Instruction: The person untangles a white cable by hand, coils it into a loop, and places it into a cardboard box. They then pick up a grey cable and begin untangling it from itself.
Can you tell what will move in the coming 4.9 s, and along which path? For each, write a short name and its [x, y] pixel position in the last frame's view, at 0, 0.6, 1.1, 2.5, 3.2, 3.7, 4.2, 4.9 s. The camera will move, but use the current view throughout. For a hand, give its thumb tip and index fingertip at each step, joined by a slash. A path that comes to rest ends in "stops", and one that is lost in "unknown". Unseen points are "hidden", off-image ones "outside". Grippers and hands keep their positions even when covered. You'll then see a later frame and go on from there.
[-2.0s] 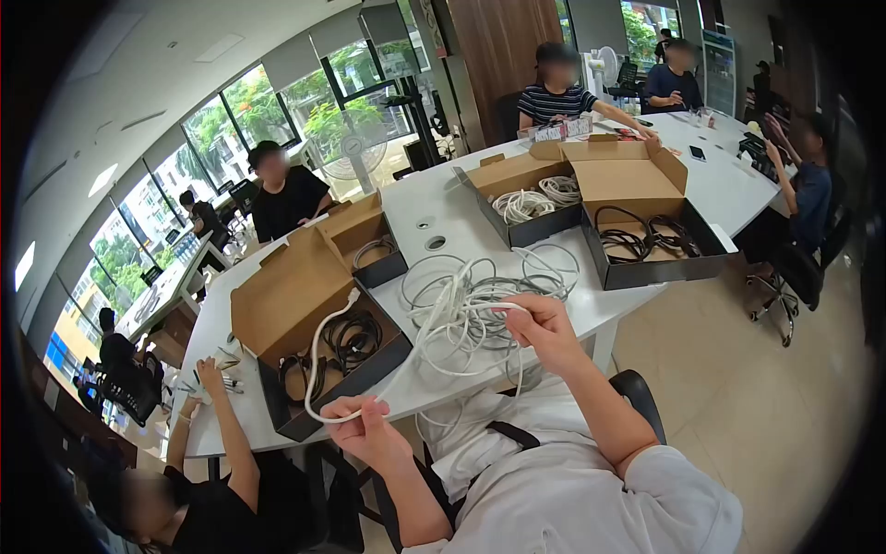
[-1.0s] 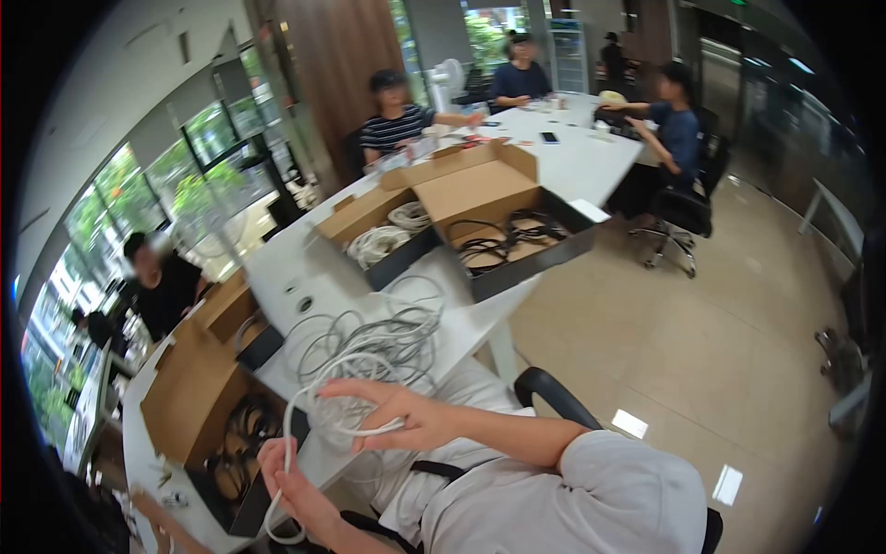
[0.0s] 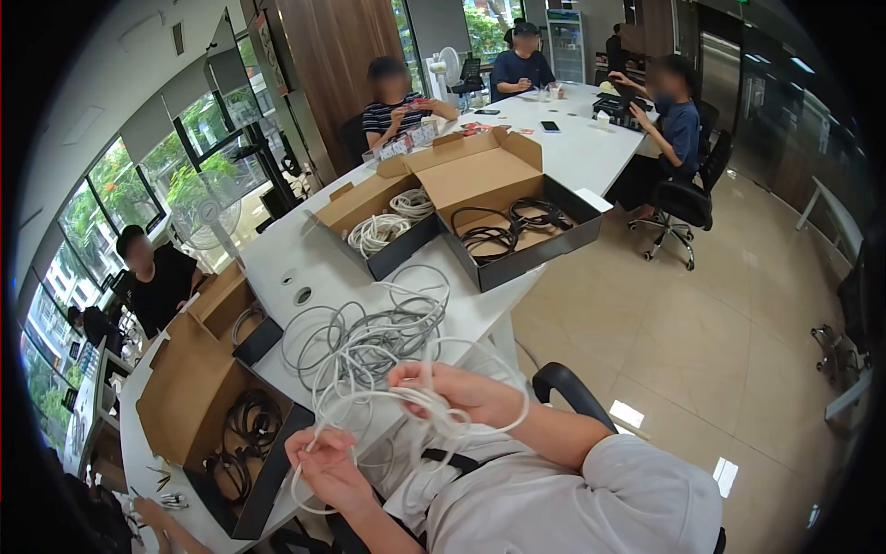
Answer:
white cable: [408, 409] [387, 428] [360, 398] [395, 422] [345, 423] [365, 433] [383, 441] [376, 437]
left hand: [297, 453]/[309, 433] [302, 429]/[321, 424] [316, 447]/[333, 435] [418, 418]/[397, 403] [300, 431]/[321, 427] [326, 426]/[344, 423] [346, 425]/[359, 420] [340, 422]/[353, 418]
right hand: [404, 380]/[396, 386] [456, 419]/[422, 410] [425, 390]/[425, 355] [423, 419]/[415, 416] [528, 268]/[519, 301] [458, 348]/[454, 341] [397, 421]/[401, 423] [415, 403]/[408, 408]

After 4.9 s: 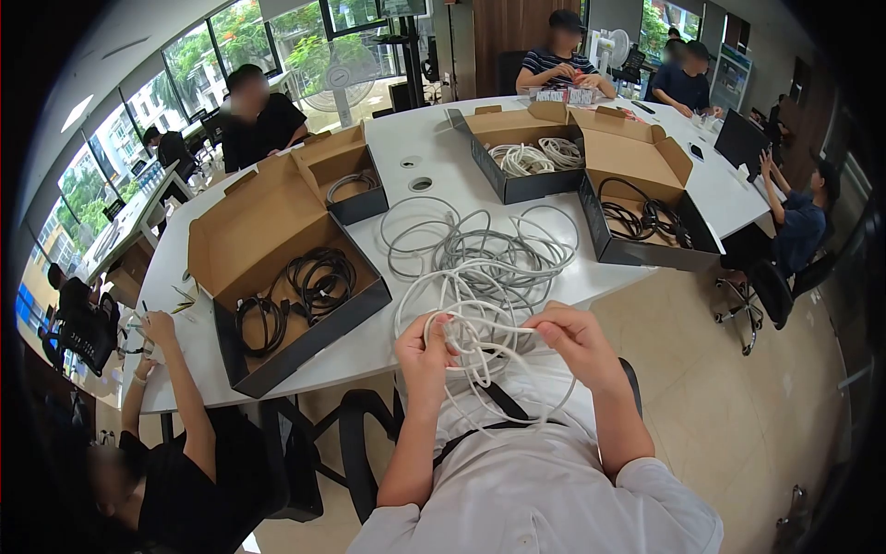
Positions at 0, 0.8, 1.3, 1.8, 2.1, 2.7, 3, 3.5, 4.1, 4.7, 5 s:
white cable: [473, 346] [428, 350] [397, 350] [444, 344] [401, 303] [397, 317] [423, 316] [468, 294] [494, 319] [493, 316] [498, 322]
left hand: [439, 316]/[451, 318] [389, 310]/[408, 309] [351, 302]/[369, 312] [387, 307]/[405, 312] [314, 314]/[328, 313] [322, 306]/[338, 304] [368, 304]/[380, 302] [374, 310]/[382, 305] [426, 298]/[434, 303] [446, 302]/[451, 306] [465, 306]/[467, 309]
right hand: [537, 329]/[524, 331] [673, 268]/[660, 267] [593, 368]/[583, 354] [461, 348]/[445, 311] [682, 268]/[679, 281] [679, 278]/[678, 250] [482, 365]/[484, 319] [550, 290]/[551, 293] [611, 331]/[589, 336] [643, 310]/[608, 326] [630, 318]/[593, 330]

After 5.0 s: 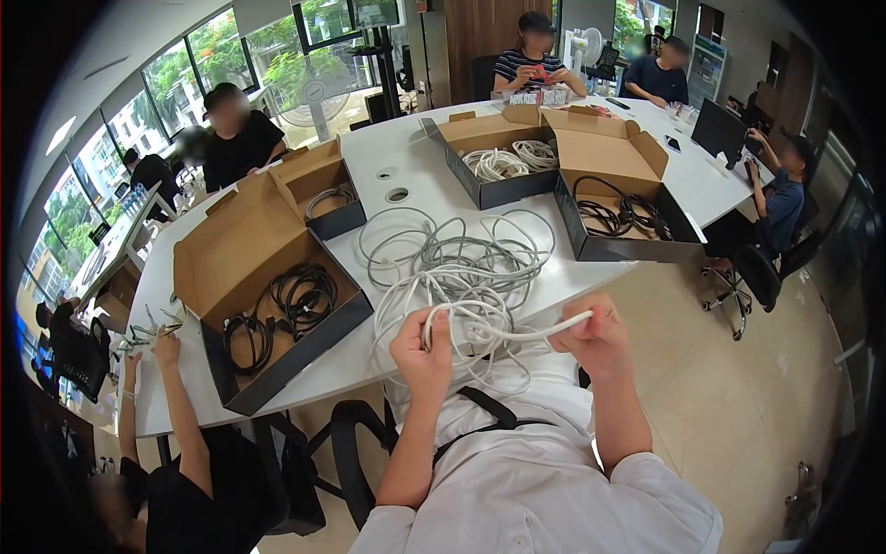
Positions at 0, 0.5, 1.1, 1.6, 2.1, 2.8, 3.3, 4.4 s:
white cable: [473, 327] [495, 327] [444, 320] [441, 318] [473, 333] [489, 324] [499, 310] [539, 351]
left hand: [442, 313]/[444, 316] [463, 318]/[462, 312] [392, 310]/[407, 311] [386, 312]/[410, 305] [446, 318]/[454, 315] [449, 322]/[464, 313] [436, 315]/[461, 307] [502, 371]/[523, 360]
right hand: [603, 315]/[566, 329] [573, 294]/[557, 328] [697, 264]/[686, 306] [563, 345]/[550, 307] [484, 322]/[484, 282] [502, 305]/[495, 289] [567, 243]/[562, 247] [515, 313]/[511, 299]

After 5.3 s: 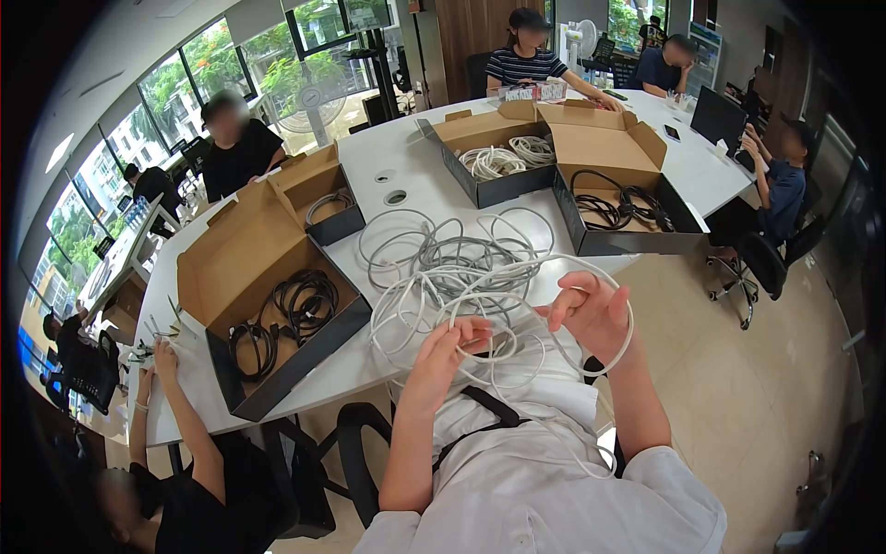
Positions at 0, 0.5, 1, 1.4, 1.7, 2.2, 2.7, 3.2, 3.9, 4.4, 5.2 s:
white cable: [533, 325] [490, 351] [484, 352] [548, 326] [536, 329] [487, 322] [457, 311] [515, 337] [509, 326] [469, 362] [413, 332]
left hand: [455, 324]/[465, 345] [475, 305]/[487, 299] [504, 312]/[502, 291] [456, 371]/[492, 350] [498, 346]/[505, 334] [421, 317]/[456, 301] [394, 311]/[401, 291] [497, 348]/[501, 323] [482, 340]/[492, 317] [447, 406]/[457, 397] [344, 359]/[379, 389]
right hand: [632, 290]/[560, 286] [535, 335]/[535, 303] [509, 346]/[504, 319] [560, 304]/[568, 252] [575, 288]/[565, 247] [513, 344]/[495, 321] [502, 401]/[490, 393] [560, 318]/[527, 324] [571, 309]/[568, 342] [508, 311]/[511, 344] [475, 363]/[469, 336]

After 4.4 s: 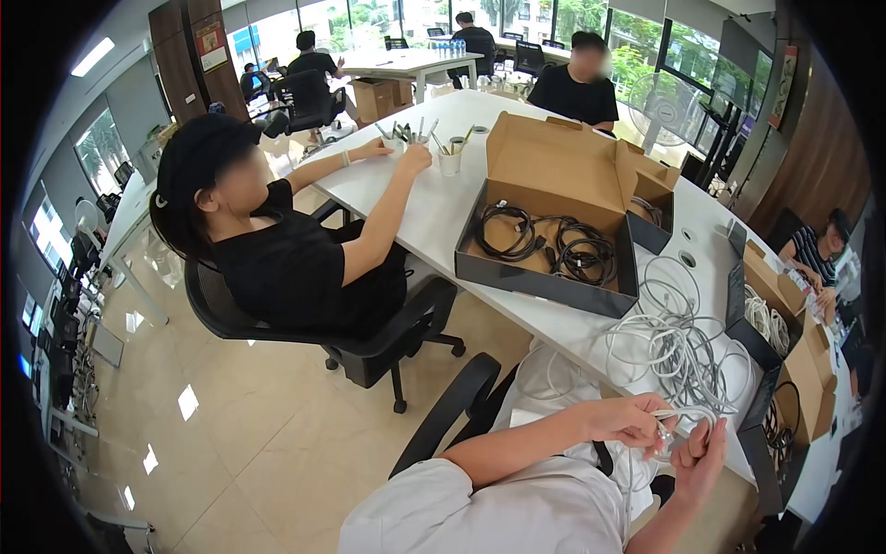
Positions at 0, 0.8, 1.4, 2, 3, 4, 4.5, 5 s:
white cable: [685, 422] [682, 369] [624, 265] [690, 372] [684, 424] [660, 356] [718, 415] [724, 419]
left hand: [653, 435]/[660, 435] [654, 338]/[638, 378] [579, 237]/[584, 272] [660, 305]/[649, 335] [694, 417]/[706, 404] [671, 325]/[675, 320] [716, 399]/[726, 398] [724, 407]/[718, 413]
right hand: [727, 419]/[706, 439] [672, 426]/[680, 406] [645, 488]/[641, 481] [762, 429]/[759, 419] [695, 409]/[697, 397] [731, 471]/[724, 463] [714, 422]/[761, 404] [744, 417]/[724, 423]

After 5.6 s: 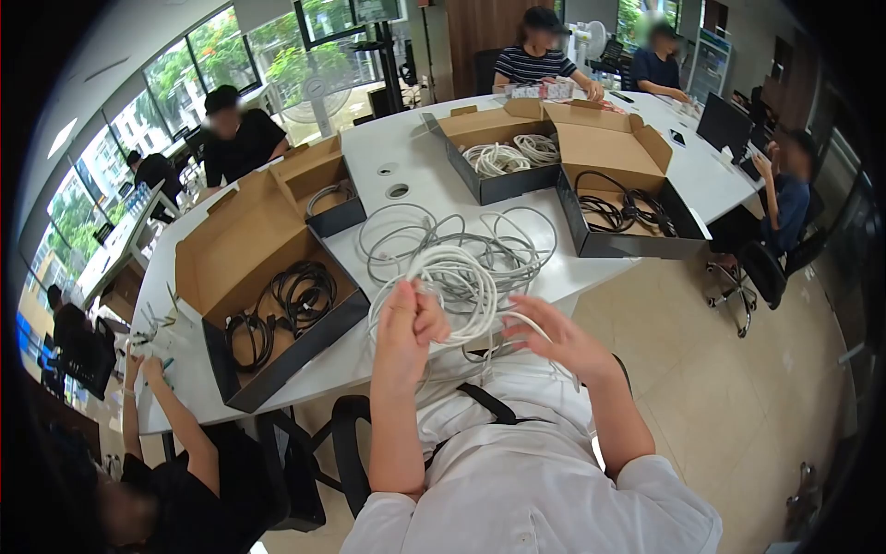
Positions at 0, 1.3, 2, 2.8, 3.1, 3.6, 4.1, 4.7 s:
white cable: [454, 298] [445, 306] [372, 361] [502, 361] [464, 319] [494, 322] [490, 322] [433, 317]
left hand: [401, 281]/[426, 300] [446, 337]/[464, 304] [329, 384]/[350, 379] [449, 329]/[454, 352] [391, 311]/[404, 335] [429, 313]/[443, 337] [429, 307]/[438, 327] [371, 323]/[400, 340]
right hand: [526, 325]/[511, 315] [445, 342]/[463, 283] [454, 439]/[459, 424] [581, 322]/[581, 299] [556, 329]/[565, 309] [622, 306]/[609, 296] [613, 335]/[603, 332] [541, 368]/[541, 361]

